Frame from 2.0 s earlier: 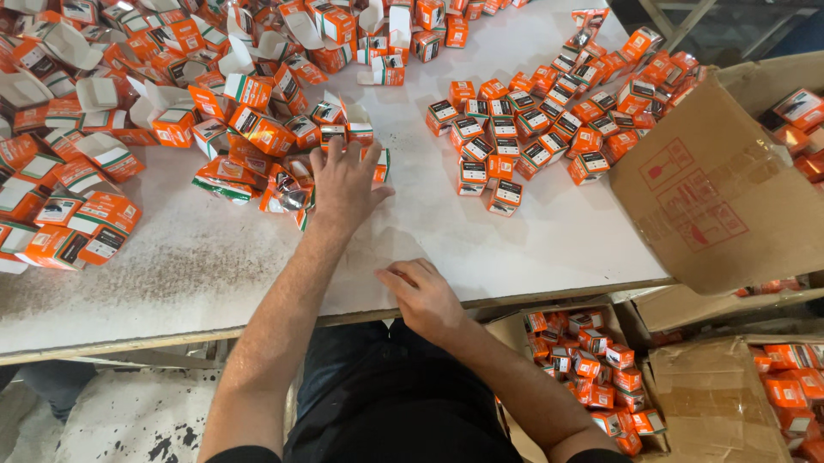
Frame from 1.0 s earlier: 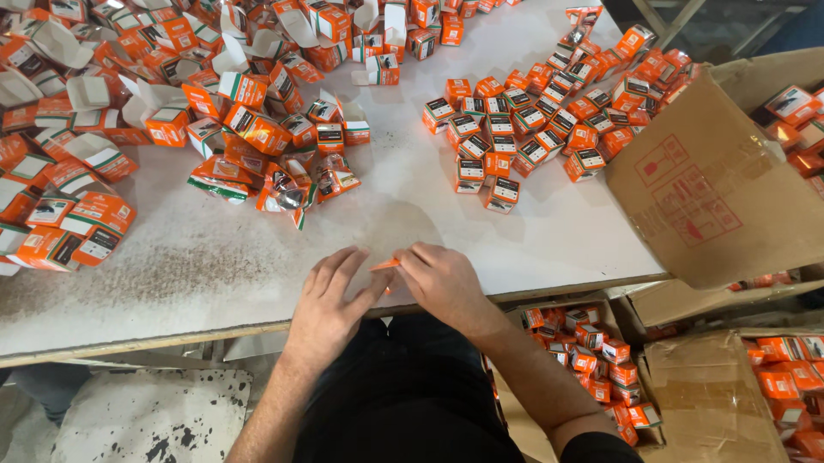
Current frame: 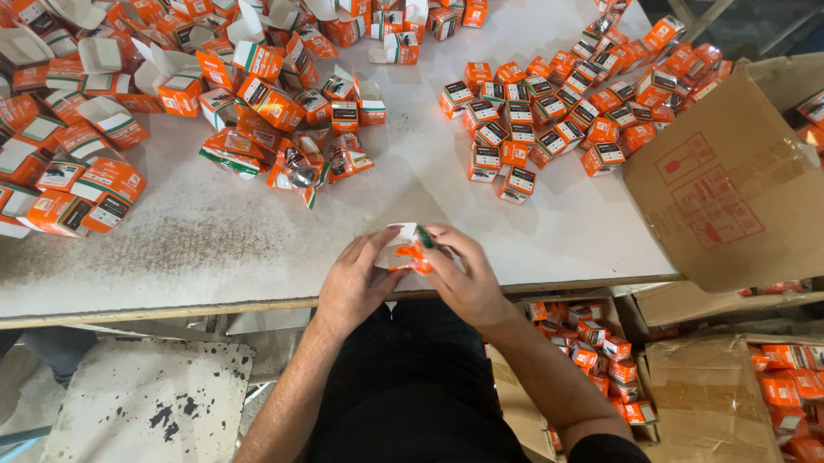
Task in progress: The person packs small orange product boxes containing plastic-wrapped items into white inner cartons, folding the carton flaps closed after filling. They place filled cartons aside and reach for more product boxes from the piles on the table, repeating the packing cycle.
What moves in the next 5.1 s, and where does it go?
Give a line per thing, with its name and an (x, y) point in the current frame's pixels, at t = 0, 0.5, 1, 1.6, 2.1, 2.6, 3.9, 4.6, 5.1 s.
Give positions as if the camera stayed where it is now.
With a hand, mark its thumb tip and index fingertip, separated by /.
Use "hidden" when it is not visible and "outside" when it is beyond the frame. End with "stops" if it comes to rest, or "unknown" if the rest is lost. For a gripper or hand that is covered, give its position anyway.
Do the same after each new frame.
small orange carton: (397, 248) (398, 251) (400, 247) (405, 254) (404, 261) (400, 259) (446, 152) stops
small orange carton: (272, 103) (272, 103) (272, 103) (272, 103) (272, 103) (272, 103) hidden (325, 114) (401, 264)
orange plastic-wrapped item: (417, 252) (399, 259) (403, 248) (402, 263) hidden hidden hidden hidden hidden
orange plastic-wrapped item: (295, 168) (295, 168) (295, 168) (295, 168) (295, 168) (295, 168) hidden (414, 254) (435, 254)
left hand: (403, 274)/(393, 229) (402, 275)/(395, 240) (394, 281)/(396, 255) (400, 281)/(394, 261) (398, 281)/(381, 252) (397, 283)/(397, 269) (319, 129)/(276, 88) (329, 153)/(309, 99) (377, 285)/(381, 266)
right hand: (421, 262)/(425, 247) (405, 253)/(399, 237) (400, 273)/(402, 241) (411, 261)/(417, 232) (406, 280)/(406, 253) (407, 287)/(400, 259) (407, 259)/(391, 246) (412, 253)/(413, 253) (414, 253)/(417, 231)

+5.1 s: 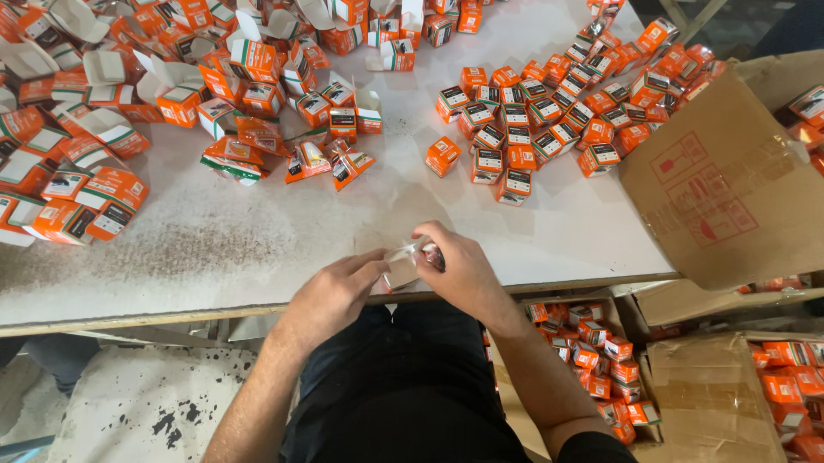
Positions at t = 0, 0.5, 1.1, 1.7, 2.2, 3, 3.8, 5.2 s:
small orange carton: (400, 266) (401, 252) (388, 247) (400, 247) (401, 254) (407, 249) (405, 259) (434, 190)
orange plastic-wrapped item: (434, 256) (430, 244) (402, 248) (404, 247) (402, 260) (409, 255) hidden hidden
left hand: (377, 288)/(381, 269) (403, 274)/(390, 246) (399, 278)/(389, 228) (407, 276)/(394, 244) (402, 283)/(393, 252) (402, 277)/(398, 254) (400, 279)/(386, 261) (384, 281)/(392, 246)
right hand: (413, 256)/(416, 234) (411, 253)/(427, 226) (409, 273)/(392, 251) (403, 261)/(410, 240) (408, 273)/(409, 247) (431, 252)/(432, 226) (407, 272)/(404, 249) (436, 215)/(435, 189)

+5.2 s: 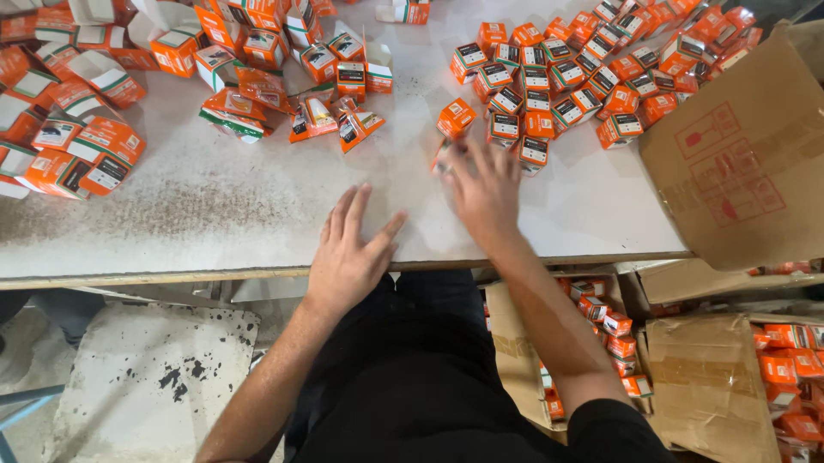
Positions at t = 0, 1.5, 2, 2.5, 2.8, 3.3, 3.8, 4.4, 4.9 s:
small orange carton: (444, 157) (476, 124) stops
small orange carton: (379, 73) (403, 210) (399, 207) (403, 208) (411, 215) (410, 219) (410, 217) (412, 209) (406, 218)
orange plastic-wrapped item: (358, 126) (441, 220) (438, 212) (427, 228) (466, 221) (412, 225) (409, 227) (415, 217) (411, 224)
left hand: (389, 249)/(398, 213) (377, 236)/(388, 213) (374, 237)/(381, 215) (406, 233)/(389, 211) (403, 245)/(401, 198) (404, 250)/(407, 210) (408, 251)/(403, 210) (402, 242)/(408, 212) (399, 244)/(396, 228)
right hand: (445, 183)/(445, 155) (424, 208)/(427, 188) (423, 202)/(418, 195) (420, 237)/(422, 200) (447, 239)/(469, 201) (426, 229)/(419, 214) (418, 245)/(413, 211) (414, 237)/(412, 207) (413, 241)/(420, 201)

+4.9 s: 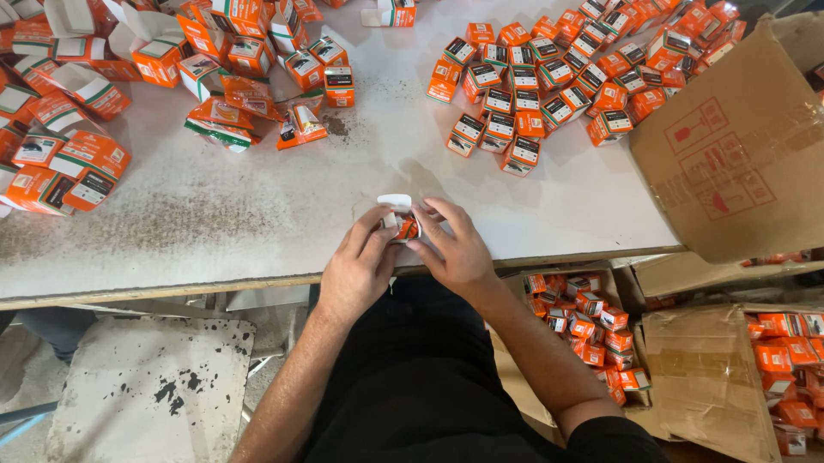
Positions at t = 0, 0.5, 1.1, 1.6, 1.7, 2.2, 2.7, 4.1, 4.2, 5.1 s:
small orange carton: (400, 221) (406, 223) (404, 230) (472, 148) stops
small orange carton: (339, 86) (339, 86) (339, 86) (339, 86) (339, 86) (361, 167) (331, 224) (399, 256) (398, 257) (404, 254)
orange plastic-wrapped item: (301, 126) (301, 126) (301, 126) (301, 126) (301, 126) (301, 126) (275, 165) hidden hidden hidden
left hand: (394, 248)/(391, 232) (401, 250)/(396, 234) (400, 248)/(396, 228) (361, 106)/(333, 50) (364, 93)/(339, 25) (362, 193)/(372, 151) (323, 272)/(331, 239) (375, 276)/(406, 240) (375, 279)/(405, 241) (381, 269)/(379, 254)
right hand: (408, 244)/(413, 204) (412, 232)/(418, 206) (409, 243)/(404, 222) (456, 194)/(472, 153) (453, 204)/(463, 168) (387, 208)/(386, 180) (271, 186)/(251, 157) (412, 252)/(391, 223) (412, 263)/(392, 232) (426, 252)/(419, 240)

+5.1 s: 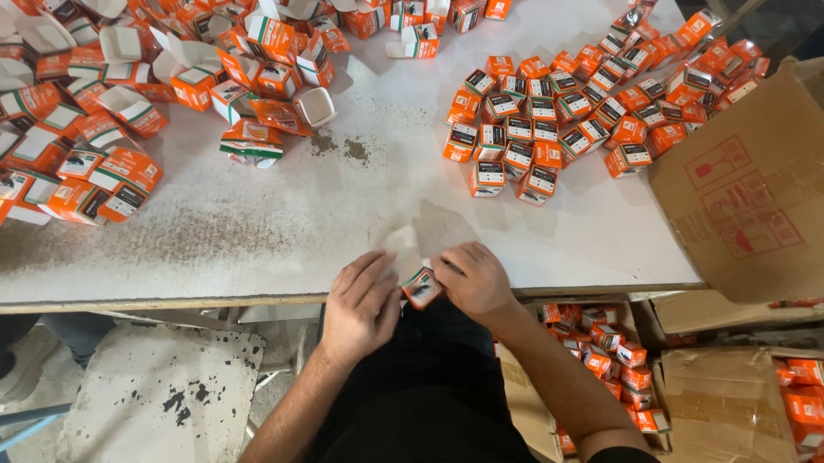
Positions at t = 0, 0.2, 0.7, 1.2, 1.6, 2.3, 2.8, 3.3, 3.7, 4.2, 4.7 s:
small orange carton: (416, 279) (419, 288) (412, 247) (406, 249) (405, 252) (413, 250) (415, 249) (412, 252) (414, 261) (407, 258) (457, 185)
orange plastic-wrapped item: hidden hidden (456, 247) (457, 249) (395, 253) (398, 250) (405, 248) (407, 253) hidden hidden hidden
left hand: (392, 292)/(391, 277) (406, 302)/(399, 290) (393, 289)/(402, 251) (416, 275)/(397, 241) (419, 280)/(407, 228) (411, 279)/(383, 243) (402, 282)/(410, 263) (410, 281)/(406, 266) (409, 278)/(391, 268) (405, 278)/(399, 258) (299, 198)/(313, 166)
right hand: (438, 277)/(432, 265) (436, 274)/(434, 261) (452, 272)/(461, 227) (467, 267)/(466, 238) (429, 275)/(403, 249) (424, 286)/(413, 256) (433, 271)/(437, 240) (430, 261)/(429, 235) (421, 261)/(406, 244) (415, 269)/(405, 252) (453, 226)/(459, 192)

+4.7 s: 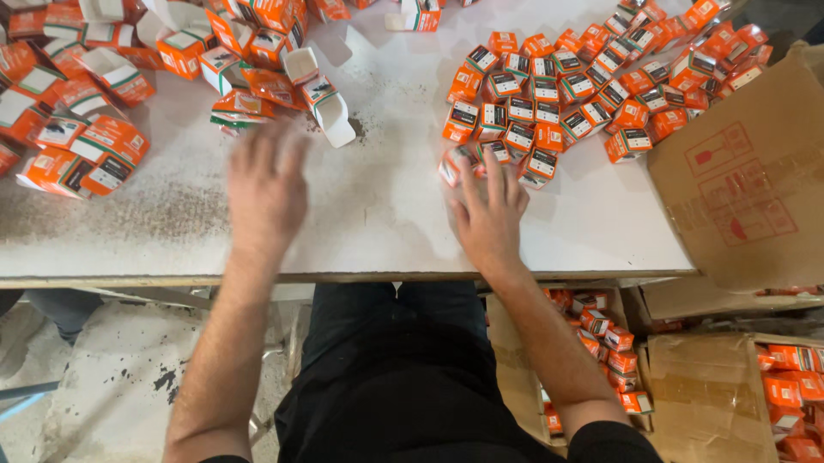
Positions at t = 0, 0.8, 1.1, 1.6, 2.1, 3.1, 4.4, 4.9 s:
small orange carton: (456, 166) (455, 146) stops
small orange carton: (327, 108) (329, 121) (366, 125) (408, 233) (407, 232) (402, 231) (409, 225) (408, 239)
orange plastic-wrapped item: (241, 118) (367, 244) (385, 243) (415, 240) (445, 237) (410, 234) (410, 233) hidden
left hand: (294, 175)/(308, 142) (317, 111)/(345, 93) (342, 131)/(346, 103) (397, 269)/(391, 233) (394, 255)/(384, 248) (406, 258)/(400, 216) (406, 256)/(404, 232) (406, 263)/(400, 240)
right hand: (450, 208)/(458, 173) (358, 260)/(361, 231) (387, 266)/(362, 248) (411, 234)/(412, 224) (428, 227)/(430, 220) (409, 248)/(407, 217) (429, 241)/(427, 210) (422, 245)/(416, 218)

